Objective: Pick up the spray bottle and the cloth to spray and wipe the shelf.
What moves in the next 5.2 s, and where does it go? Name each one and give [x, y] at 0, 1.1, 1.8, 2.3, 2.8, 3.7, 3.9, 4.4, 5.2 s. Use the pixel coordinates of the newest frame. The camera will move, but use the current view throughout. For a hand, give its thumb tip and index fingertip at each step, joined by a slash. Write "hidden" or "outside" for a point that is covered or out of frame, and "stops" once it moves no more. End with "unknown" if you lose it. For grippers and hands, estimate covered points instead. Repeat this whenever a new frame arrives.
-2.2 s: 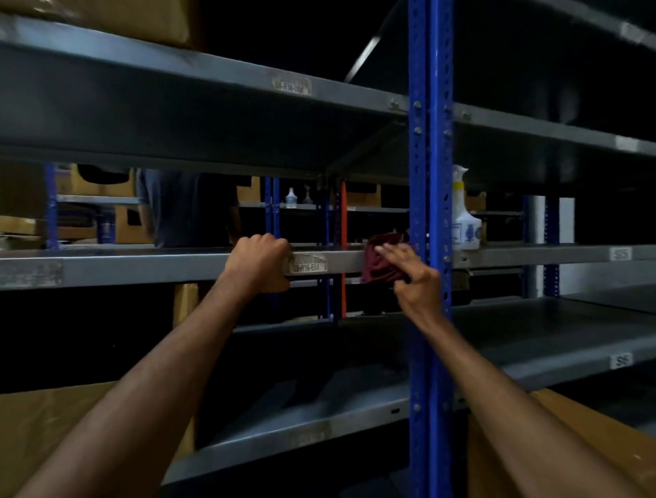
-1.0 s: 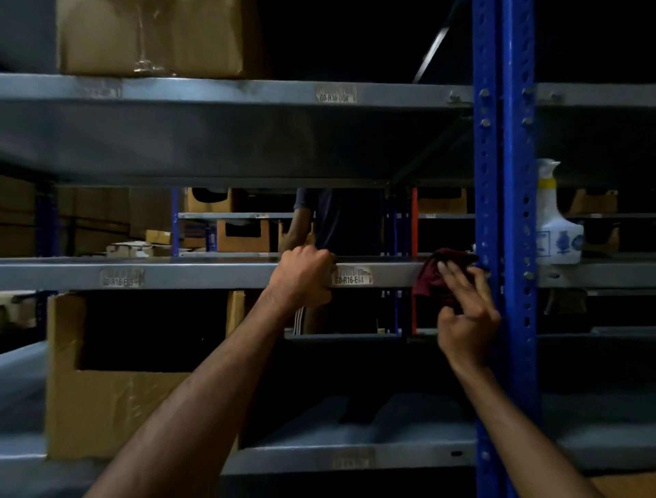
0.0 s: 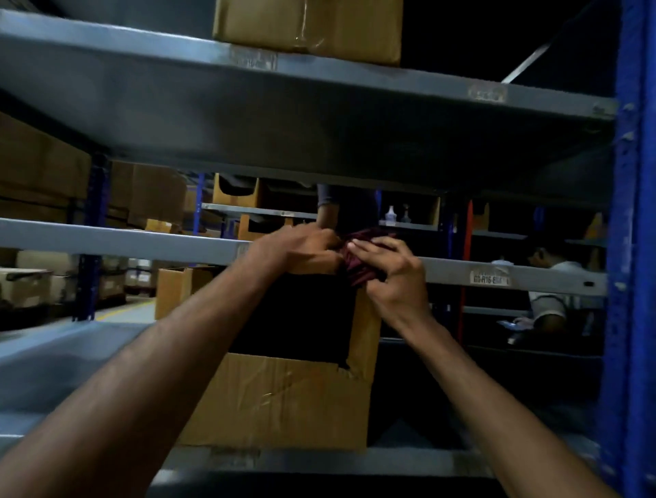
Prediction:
maroon cloth: [361, 259] [346, 254] [289, 253] [201, 239] [182, 245] [127, 240] [68, 233] [60, 236] outside
left hand: [345, 255]/[338, 252] [313, 283]/[324, 259] [234, 274]/[246, 245] [157, 216]/[148, 238] [120, 217]/[117, 242] [89, 263]/[94, 225] [82, 255]/[87, 220] [83, 246]/[79, 226] outside
right hand: [373, 281]/[352, 246] [361, 276]/[348, 246] [308, 273]/[292, 244] [219, 256]/[205, 227] [196, 259]/[183, 236] [141, 259]/[130, 231] [75, 253]/[64, 228] [71, 258]/[59, 235] [6, 248]/outside

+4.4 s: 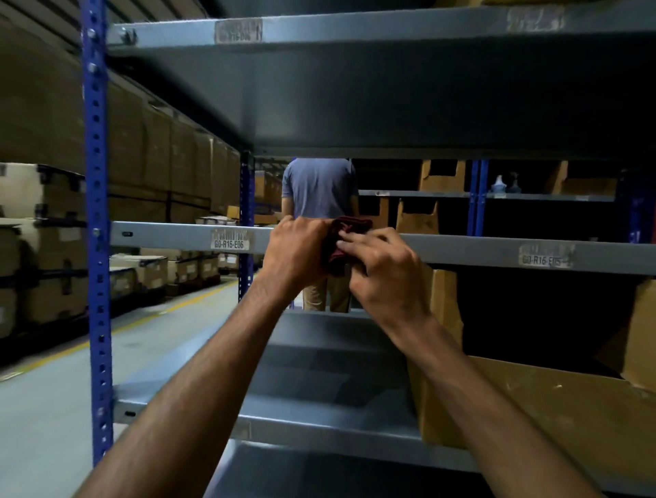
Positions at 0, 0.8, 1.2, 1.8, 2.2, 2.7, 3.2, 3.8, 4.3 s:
maroon cloth: [344, 242] [284, 239] [270, 240] [279, 242] [180, 244] [148, 233] [100, 230] [79, 126] [80, 118]
left hand: [346, 250]/[336, 230] [203, 256]/[205, 236] [208, 249]/[207, 229] [202, 252]/[209, 225] [114, 205]/[113, 176] [111, 181]/[119, 187] [82, 160]/[122, 191] [36, 133]/[125, 169] [11, 48]/[99, 98]
right hand: [356, 264]/[344, 242] [298, 256]/[285, 233] [283, 257]/[275, 234] [294, 260]/[282, 236] [199, 264]/[184, 242] [168, 251]/[149, 231] [116, 237]/[99, 219] [99, 141]/[85, 120] [102, 133]/[79, 109]

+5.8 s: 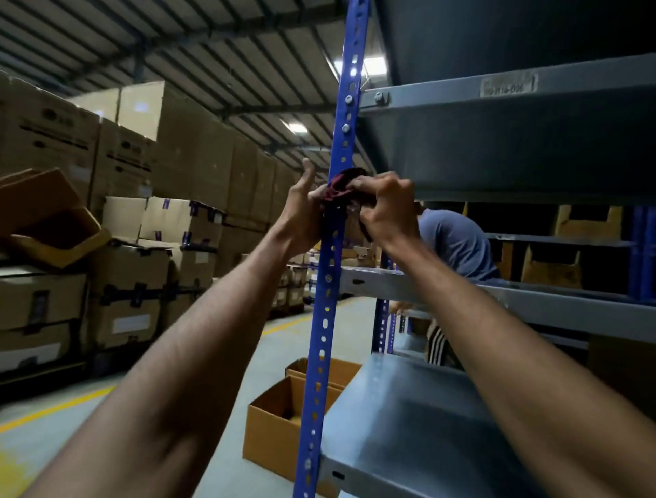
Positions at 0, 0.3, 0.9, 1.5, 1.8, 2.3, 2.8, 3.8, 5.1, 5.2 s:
maroon cloth: [343, 189] [333, 256] [341, 263] [366, 238] [357, 244] [359, 241] [365, 250] hidden [417, 274] [442, 277]
left hand: [311, 160]/[356, 195] [291, 204]/[347, 228] [353, 211]/[348, 217] [355, 225]/[345, 219] [363, 164]/[351, 170] [356, 163]/[348, 156] [358, 165]/[347, 164] [363, 141]/[351, 144] [386, 254]/[382, 264] [385, 257]/[381, 263]
right hand: [366, 200]/[354, 180] [353, 258]/[334, 248] [355, 265]/[341, 253] [372, 249]/[352, 241] [364, 248]/[353, 244] [357, 252]/[340, 239] [350, 263]/[338, 256] [358, 252]/[344, 251] [434, 284]/[417, 273] [462, 284]/[445, 277]

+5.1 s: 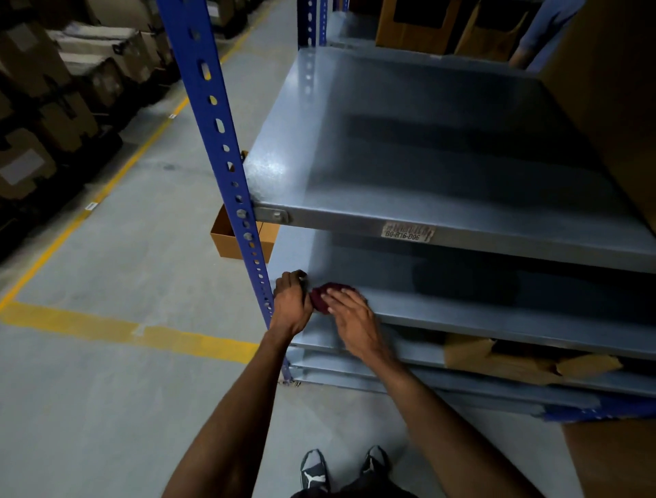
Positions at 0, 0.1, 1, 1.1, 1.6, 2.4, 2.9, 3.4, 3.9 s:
maroon cloth: [328, 298] [344, 300] [415, 293] [424, 296] [459, 314] [490, 320] [528, 321] [560, 320] [580, 316]
left hand: [306, 292]/[304, 282] [306, 296]/[303, 281] [387, 310]/[379, 299] [412, 312]/[399, 297] [443, 310]/[426, 313] [459, 313]/[442, 293] [496, 324]/[493, 298] [525, 330]/[513, 308] [562, 330]/[547, 308]
right hand: [338, 310]/[328, 296] [355, 310]/[346, 297] [426, 310]/[421, 292] [424, 312]/[416, 297] [473, 327]/[463, 313] [506, 335]/[495, 318] [544, 334]/[533, 320] [575, 330]/[561, 315] [592, 328]/[580, 311]

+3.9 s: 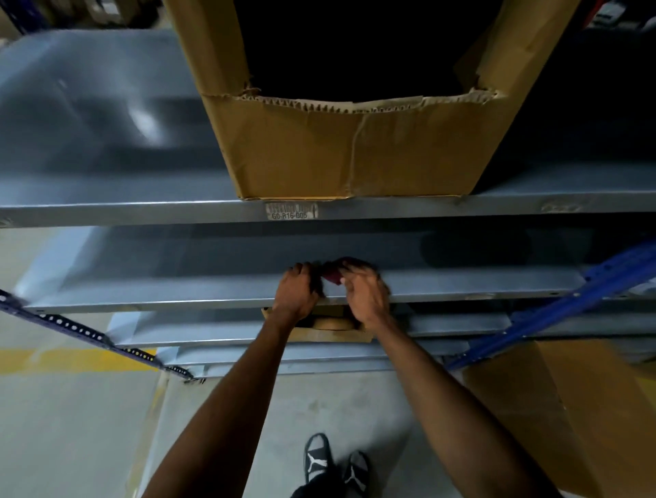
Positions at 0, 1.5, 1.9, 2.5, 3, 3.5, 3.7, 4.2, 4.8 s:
maroon cloth: [338, 271] [445, 281] [468, 288] [490, 270] [511, 263] [537, 274] [548, 272] [556, 269] outside
left hand: [315, 288]/[309, 269] [418, 285]/[414, 267] [429, 300]/[416, 269] [468, 310]/[465, 266] [491, 308]/[482, 270] [536, 294]/[518, 263] [534, 296]/[523, 265] [564, 293]/[533, 259] [579, 302]/[571, 278]
right hand: [349, 281]/[340, 267] [458, 296]/[444, 280] [475, 301]/[460, 286] [494, 286]/[480, 268] [512, 283]/[499, 265] [538, 296]/[521, 277] [542, 297]/[537, 273] [539, 292]/[535, 267] outside

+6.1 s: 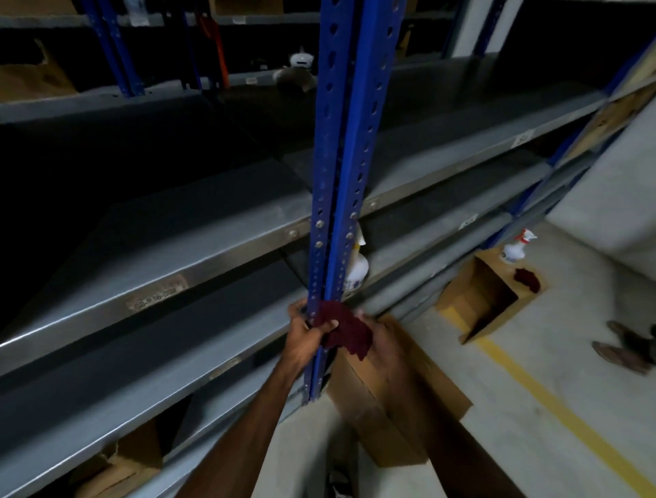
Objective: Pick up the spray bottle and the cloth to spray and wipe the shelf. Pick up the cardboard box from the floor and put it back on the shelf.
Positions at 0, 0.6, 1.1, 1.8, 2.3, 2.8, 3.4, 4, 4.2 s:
maroon cloth: [343, 328] [408, 272] [394, 247] [395, 245] [394, 261] hidden hidden hidden hidden
left hand: [335, 325]/[311, 304] [392, 286]/[386, 269] [396, 283]/[373, 256] [383, 261]/[372, 251] [339, 380]/[324, 375] outside unknown
right hand: [357, 310]/[352, 318] [403, 278]/[403, 269] [387, 259]/[388, 245] [400, 276]/[391, 252] [352, 394]/[346, 385] outside unknown

